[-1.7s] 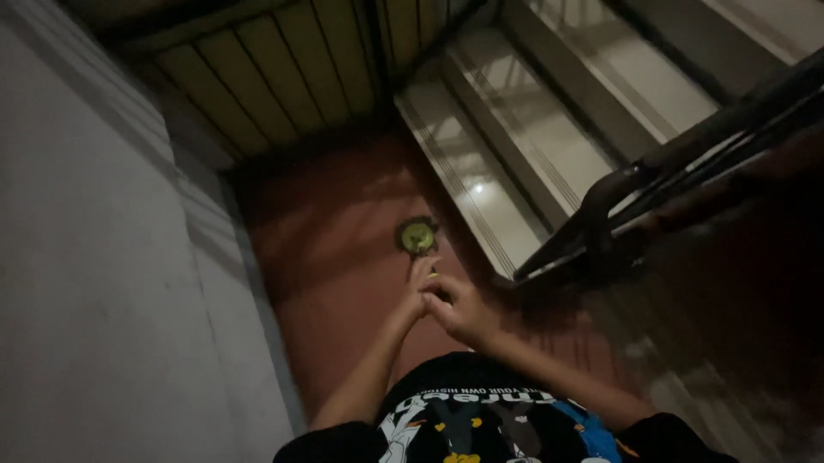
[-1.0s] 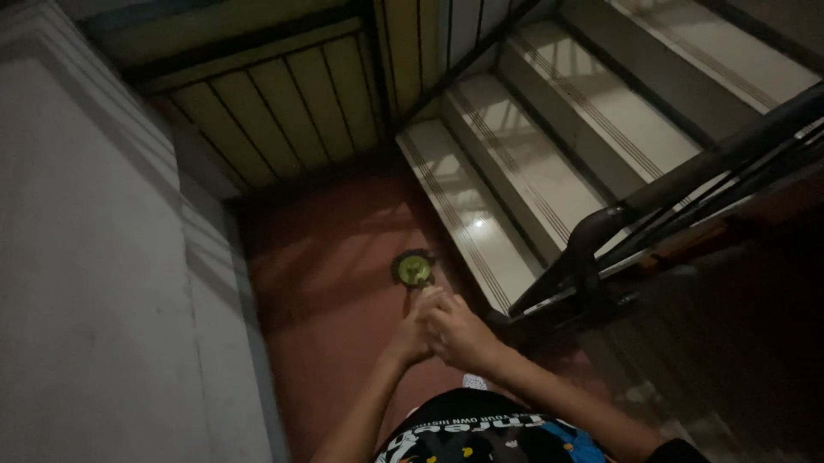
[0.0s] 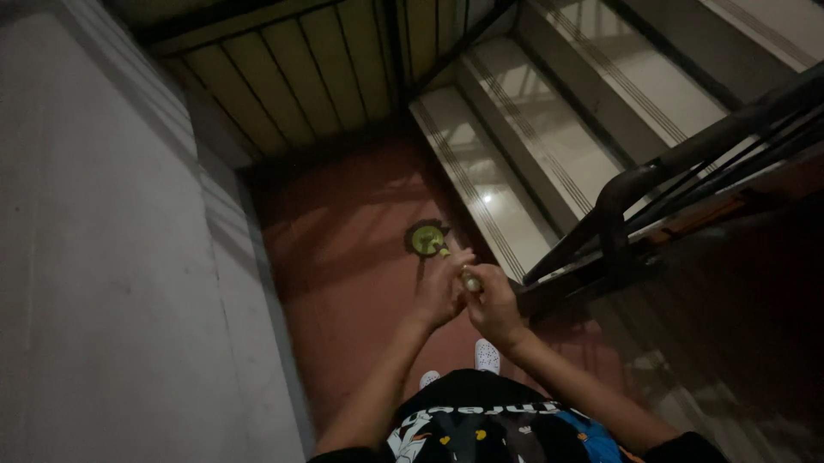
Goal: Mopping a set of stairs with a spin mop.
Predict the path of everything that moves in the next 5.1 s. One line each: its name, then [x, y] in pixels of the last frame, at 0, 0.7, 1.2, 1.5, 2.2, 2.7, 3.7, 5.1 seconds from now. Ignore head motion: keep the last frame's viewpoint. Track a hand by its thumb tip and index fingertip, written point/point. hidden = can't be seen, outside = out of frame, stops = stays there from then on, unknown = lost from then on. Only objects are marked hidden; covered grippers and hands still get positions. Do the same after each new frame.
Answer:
spin mop with lime-green handle: [444, 253] [446, 260] [447, 267] [447, 269] [453, 272] [499, 318] [517, 346] [468, 129]
left hand: [464, 281]/[467, 256] [462, 299]/[470, 278] [465, 297]/[462, 287] [466, 299]/[466, 282] [466, 299]/[469, 282] [515, 368]/[520, 358] [533, 387]/[531, 370] [481, 156]/[477, 152]
right hand: [462, 286]/[468, 270] [460, 305]/[461, 291] [458, 316]/[467, 292] [461, 317]/[461, 302] [450, 325]/[450, 320] [515, 384]/[516, 389] [531, 427]/[515, 418] [464, 115]/[476, 125]

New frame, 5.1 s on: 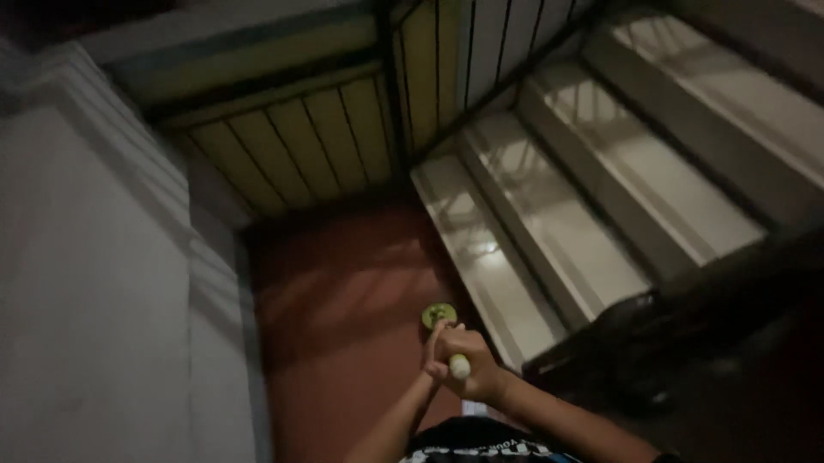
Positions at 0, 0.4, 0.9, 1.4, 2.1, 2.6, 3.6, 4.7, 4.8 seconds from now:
spin mop with lime-green handle: [443, 324] [446, 229] [459, 211] [457, 200] [459, 197] [485, 248] [513, 318] [481, 212] [484, 213]
left hand: [461, 330]/[458, 318] [466, 246]/[460, 240] [476, 236]/[468, 231] [462, 235]/[461, 218] [464, 227]/[470, 223] [498, 286]/[495, 274] [536, 364]/[525, 351] [493, 261]/[498, 234] [493, 263]/[497, 238]
right hand: [428, 366]/[444, 366] [460, 293]/[469, 294] [477, 256]/[466, 241] [477, 236]/[472, 240] [469, 237]/[465, 243] [507, 302]/[498, 306] [532, 420]/[529, 413] [496, 261]/[487, 255] [497, 260]/[488, 255]

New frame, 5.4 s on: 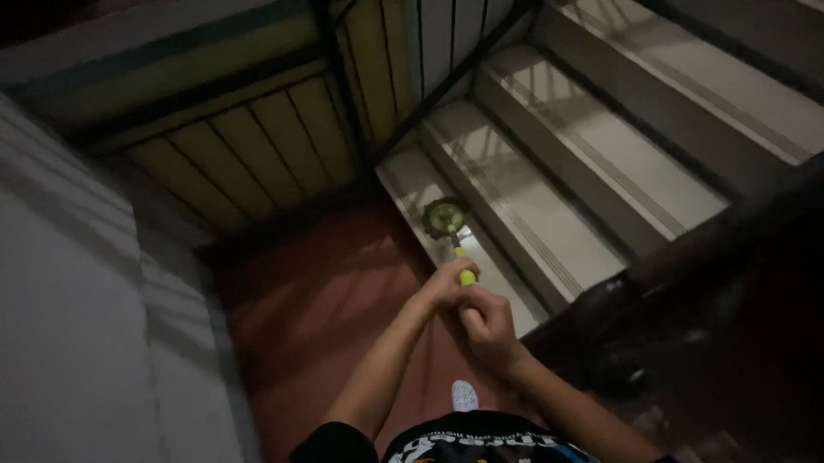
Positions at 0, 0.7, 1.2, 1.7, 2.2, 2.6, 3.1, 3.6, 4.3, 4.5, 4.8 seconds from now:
spin mop with lime-green handle: [460, 252] [474, 315] [468, 311] [476, 285] [443, 199] [431, 174] [426, 175] [448, 212] [492, 249] [506, 233] [530, 216]
left hand: [478, 288]/[476, 271] [505, 367]/[490, 353] [486, 369]/[476, 352] [506, 339]/[490, 328] [473, 240]/[458, 232] [460, 216]/[446, 210] [432, 219]/[437, 196] [459, 231]/[448, 226] [499, 260]/[489, 256] [513, 242]/[500, 240] [536, 229]/[524, 224]
right hand: [471, 310]/[455, 300] [472, 397]/[458, 390] [450, 405]/[444, 398] [487, 389]/[482, 381] [462, 259]/[456, 258] [450, 234]/[444, 232] [441, 228]/[432, 221] [465, 278]/[456, 268] [533, 352]/[519, 339] [539, 359]/[525, 347] [544, 357]/[530, 344]

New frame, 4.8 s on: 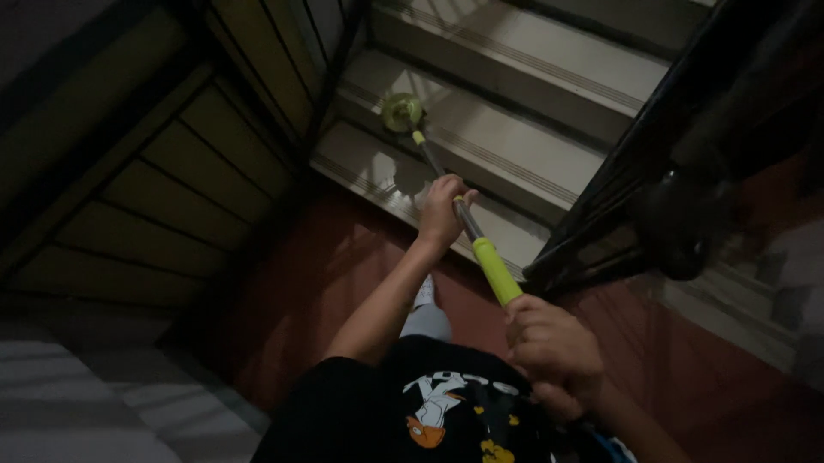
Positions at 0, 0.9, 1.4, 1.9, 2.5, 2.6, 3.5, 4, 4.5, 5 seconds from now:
spin mop with lime-green handle: [457, 201] [433, 139] [420, 109] [514, 127] [573, 142] [540, 147] [599, 115] [744, 194] [653, 148] [713, 200]
left hand: [474, 195]/[461, 195] [444, 149]/[441, 141] [439, 126]/[429, 126] [528, 153]/[509, 153] [581, 157]/[576, 155] [549, 140]/[540, 143] [599, 140]/[578, 139] [719, 222]/[723, 216] [619, 174]/[605, 173] [682, 220]/[672, 213]
right hand: [530, 378]/[512, 364] [498, 225]/[483, 220] [490, 185]/[478, 166] [663, 108]/[643, 99] [777, 246]/outside unknown

